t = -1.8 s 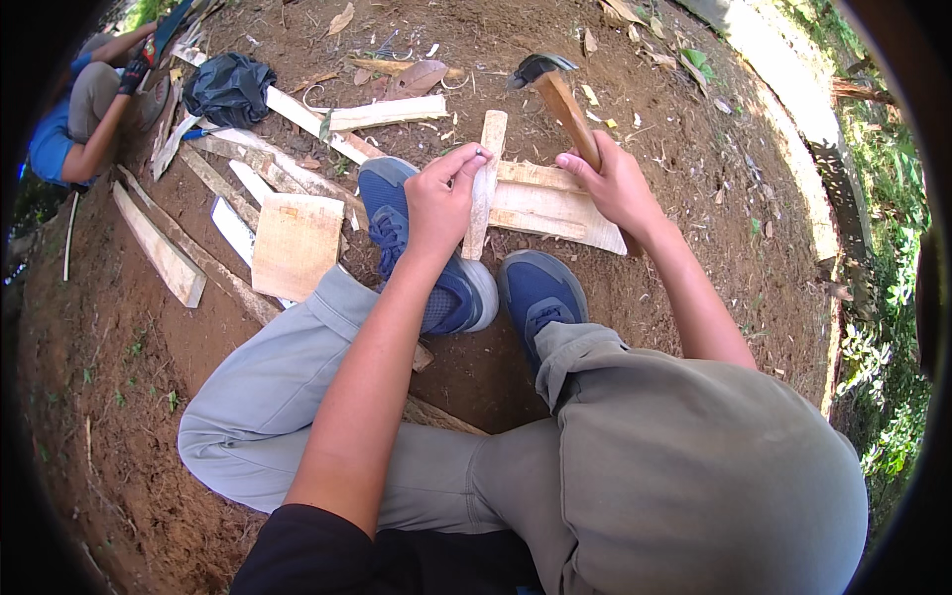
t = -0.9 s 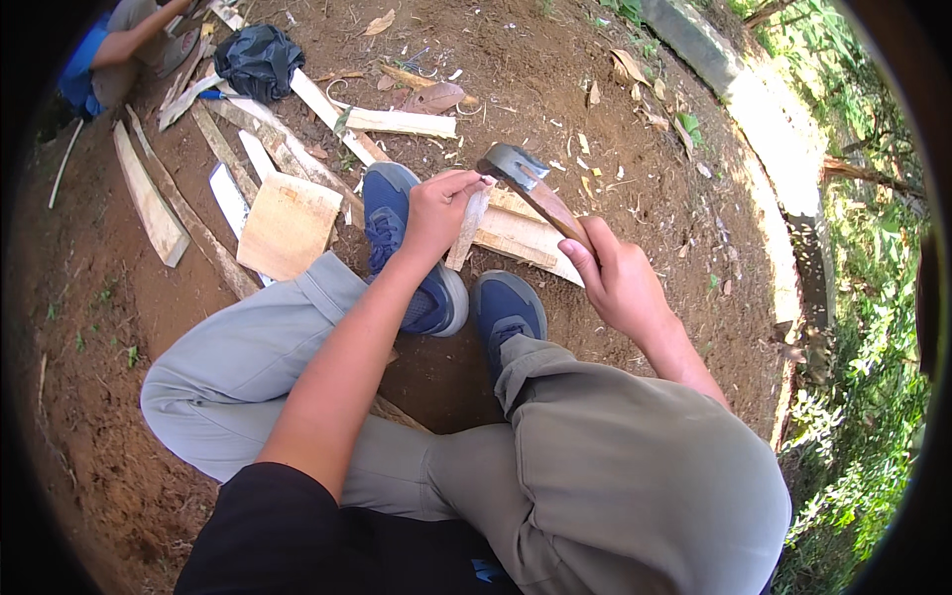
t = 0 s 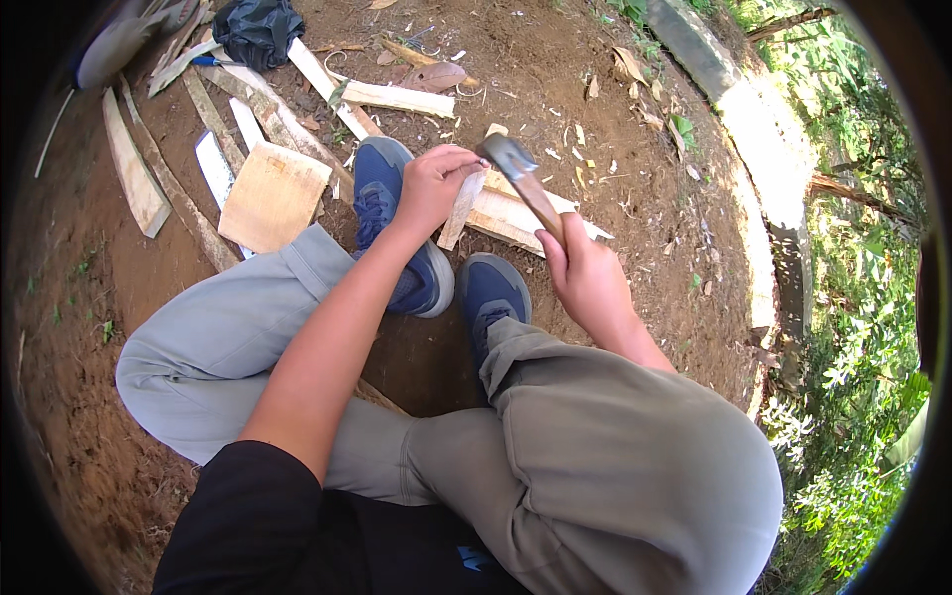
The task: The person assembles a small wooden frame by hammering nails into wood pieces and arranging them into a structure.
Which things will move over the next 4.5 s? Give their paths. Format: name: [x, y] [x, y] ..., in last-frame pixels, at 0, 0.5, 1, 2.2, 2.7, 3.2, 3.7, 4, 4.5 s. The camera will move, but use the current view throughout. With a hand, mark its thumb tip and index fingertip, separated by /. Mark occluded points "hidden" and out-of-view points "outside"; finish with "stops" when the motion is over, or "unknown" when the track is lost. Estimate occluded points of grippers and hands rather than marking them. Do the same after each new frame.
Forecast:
claw hammer with wooden handle: [534, 195] [566, 179] [686, 285] [528, 206] [550, 202] [575, 201] [603, 213] [615, 225] [593, 218]
wooden frame of plank and cross strip: [504, 207] [510, 206] [520, 209] [495, 204] [497, 199] [497, 198] [504, 189] [510, 201] [486, 213]
left hand: [474, 168]/[477, 159] [476, 167]/[478, 159] [485, 158]/[493, 152] [484, 170]/[476, 164] [487, 171]/[478, 164] [474, 168]/[470, 135] [478, 204]/[457, 168] [474, 208]/[454, 181] [464, 228]/[437, 202]
right hand: [544, 238]/[564, 232] [562, 233]/[578, 233] [658, 325]/[653, 326] [545, 254]/[561, 242] [544, 249]/[562, 238] [573, 255]/[586, 237] [590, 264]/[603, 256] [597, 271]/[607, 264] [584, 268]/[595, 257]

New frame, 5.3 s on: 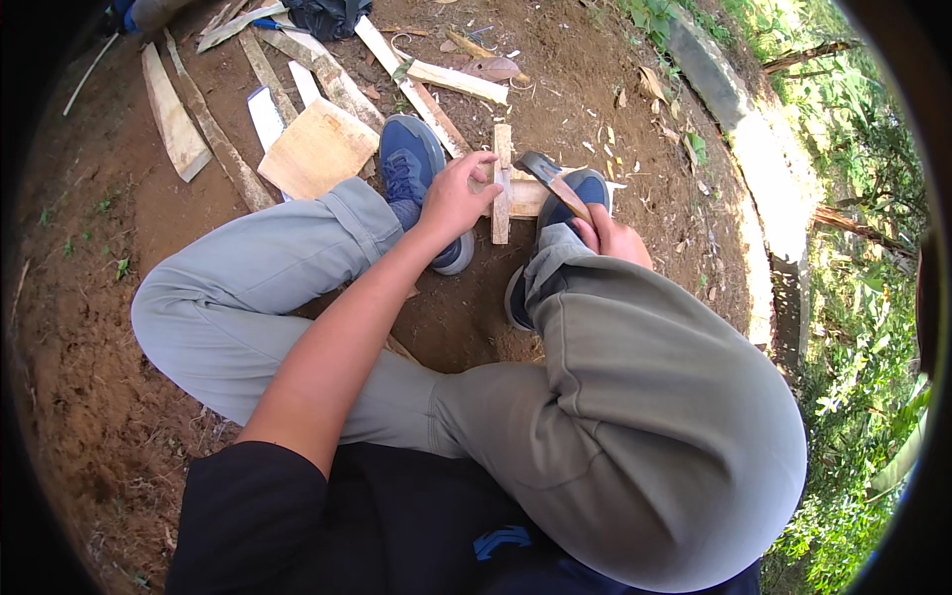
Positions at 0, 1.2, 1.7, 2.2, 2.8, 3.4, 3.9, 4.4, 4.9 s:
claw hammer with wooden handle: [564, 190] [602, 106] [591, 122] [571, 106] [552, 88] [538, 141] [535, 150] [548, 148] [526, 147]
wooden frame of plank and cross strip: [528, 196] [533, 187] [534, 170] [526, 155] [517, 147] [514, 150] stops
left hand: [501, 192]/[490, 163] [500, 168]/[498, 161] [501, 147]/[500, 141] [491, 130]/[486, 123] [476, 136]/[474, 130] [491, 140]/[481, 131] [491, 133]/[476, 127] [484, 136]/[476, 131] [483, 133]/[470, 130]
right hand: [579, 225]/[590, 217] [587, 165]/[608, 146] [578, 172]/[590, 153] [567, 156]/[577, 134] [547, 133]/[562, 113] [554, 174]/[560, 175] [550, 181]/[556, 173] [544, 180]/[557, 171] [542, 182]/[556, 173]

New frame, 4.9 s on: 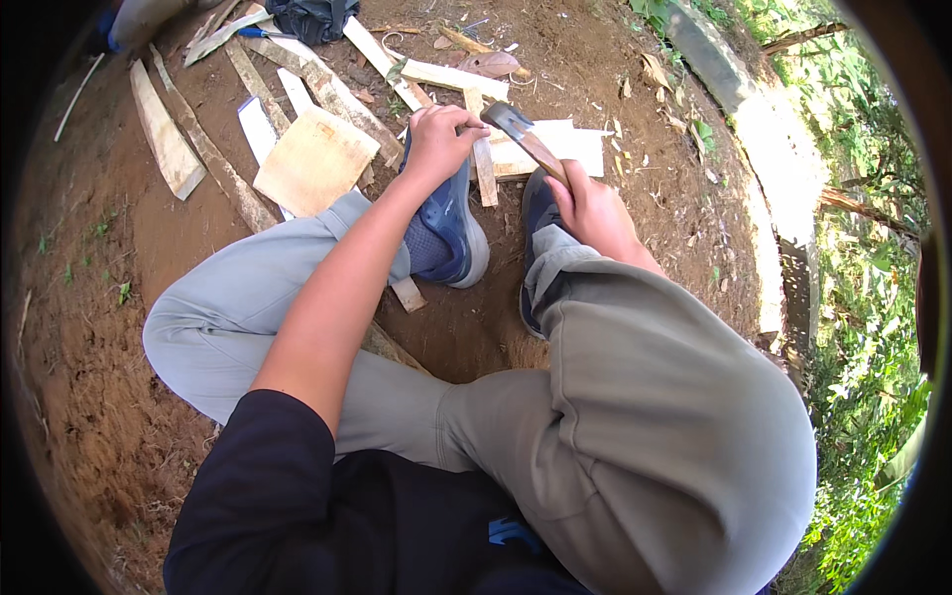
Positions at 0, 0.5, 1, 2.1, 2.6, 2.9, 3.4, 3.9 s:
claw hammer with wooden handle: [534, 147] [561, 141] [550, 149] [558, 151] [571, 162] [580, 130] [490, 84] [472, 81]
left hand: [487, 132]/[474, 129] [468, 124]/[472, 106] [475, 90]/[462, 89] [483, 94]/[478, 96] stops
right hand: [552, 184]/[566, 174] [564, 179]/[575, 171] [558, 182]/[559, 186] [552, 184]/[564, 180] [569, 193]/[580, 184] [563, 177]/[577, 166] [494, 131]/[497, 109] [491, 124]/[488, 102]

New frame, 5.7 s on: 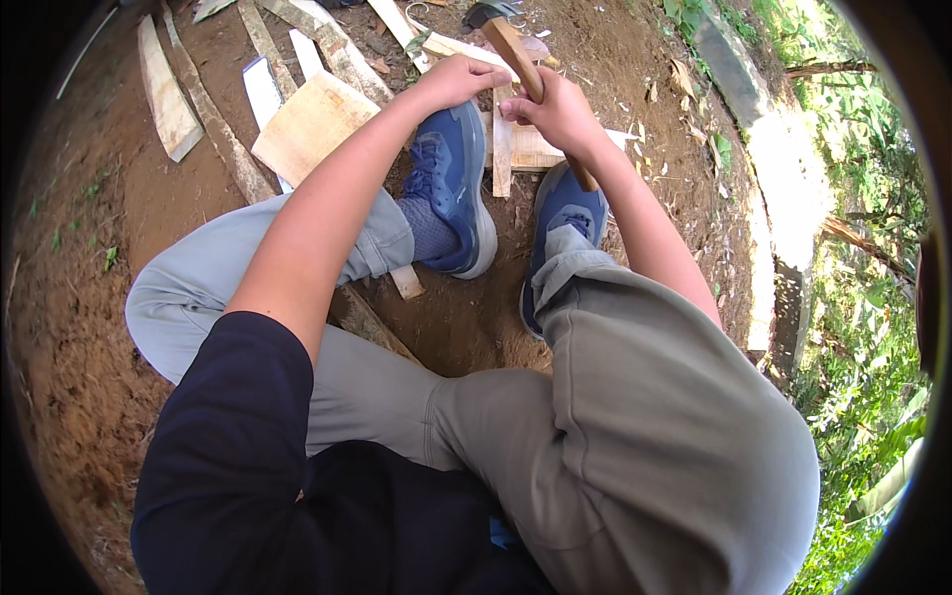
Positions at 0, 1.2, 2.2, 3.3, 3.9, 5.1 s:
claw hammer with wooden handle: [516, 59] [537, 116] [589, 114] [563, 102] [548, 129] [576, 92]
right hand: [506, 100]/[522, 88] [557, 150]/[573, 151] [597, 154]/[604, 153] [566, 146]/[583, 148] [566, 162]/[576, 158] [579, 140]/[594, 146]

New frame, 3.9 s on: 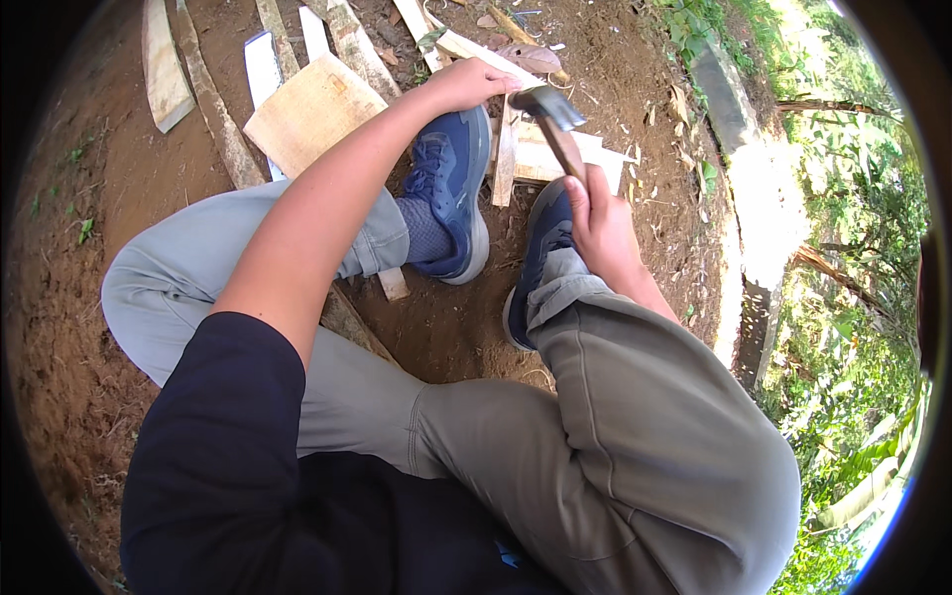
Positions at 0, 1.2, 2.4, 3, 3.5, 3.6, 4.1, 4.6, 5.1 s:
claw hammer with wooden handle: [562, 144] [599, 113] [550, 152] [590, 128] [591, 97] [614, 95] [561, 145] [594, 103] [559, 150]
right hand: [577, 180]/[585, 176] [596, 162]/[607, 168] [567, 182]/[580, 188] [598, 161]/[606, 177] [594, 144]/[604, 157] [599, 144]/[608, 157] [576, 174]/[589, 180] [591, 148]/[601, 160] [578, 182]/[591, 186]

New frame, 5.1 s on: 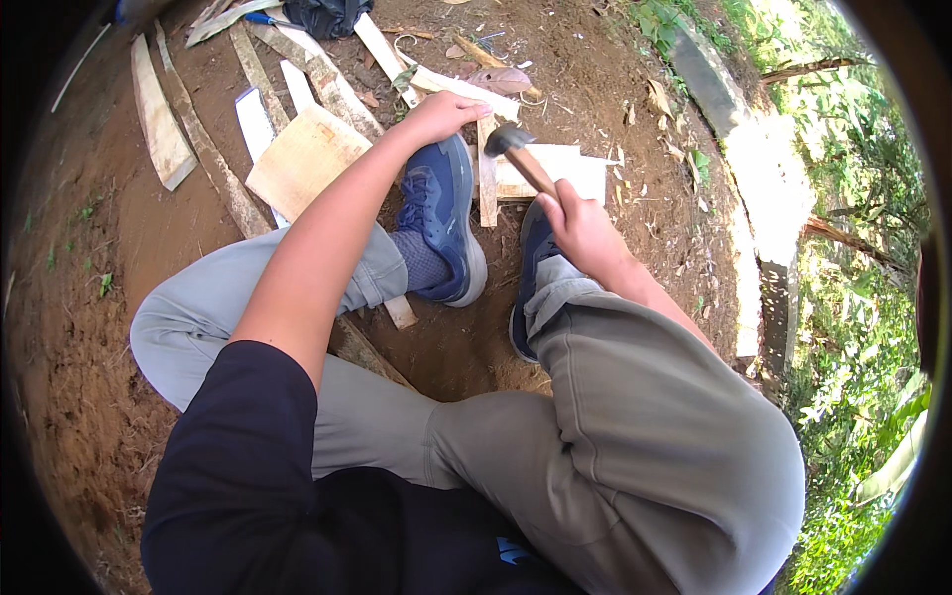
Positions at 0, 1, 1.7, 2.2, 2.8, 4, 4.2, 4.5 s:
claw hammer with wooden handle: [530, 167] [557, 129] [528, 155] [572, 139] [571, 131] [553, 145] [547, 130] [530, 154]
right hand: [551, 194]/[565, 196] [548, 176]/[561, 182] [547, 178]/[563, 180] [566, 178]/[577, 186] [551, 172]/[566, 178] [545, 177]/[560, 179] [553, 165]/[566, 169] [543, 182]/[557, 183]

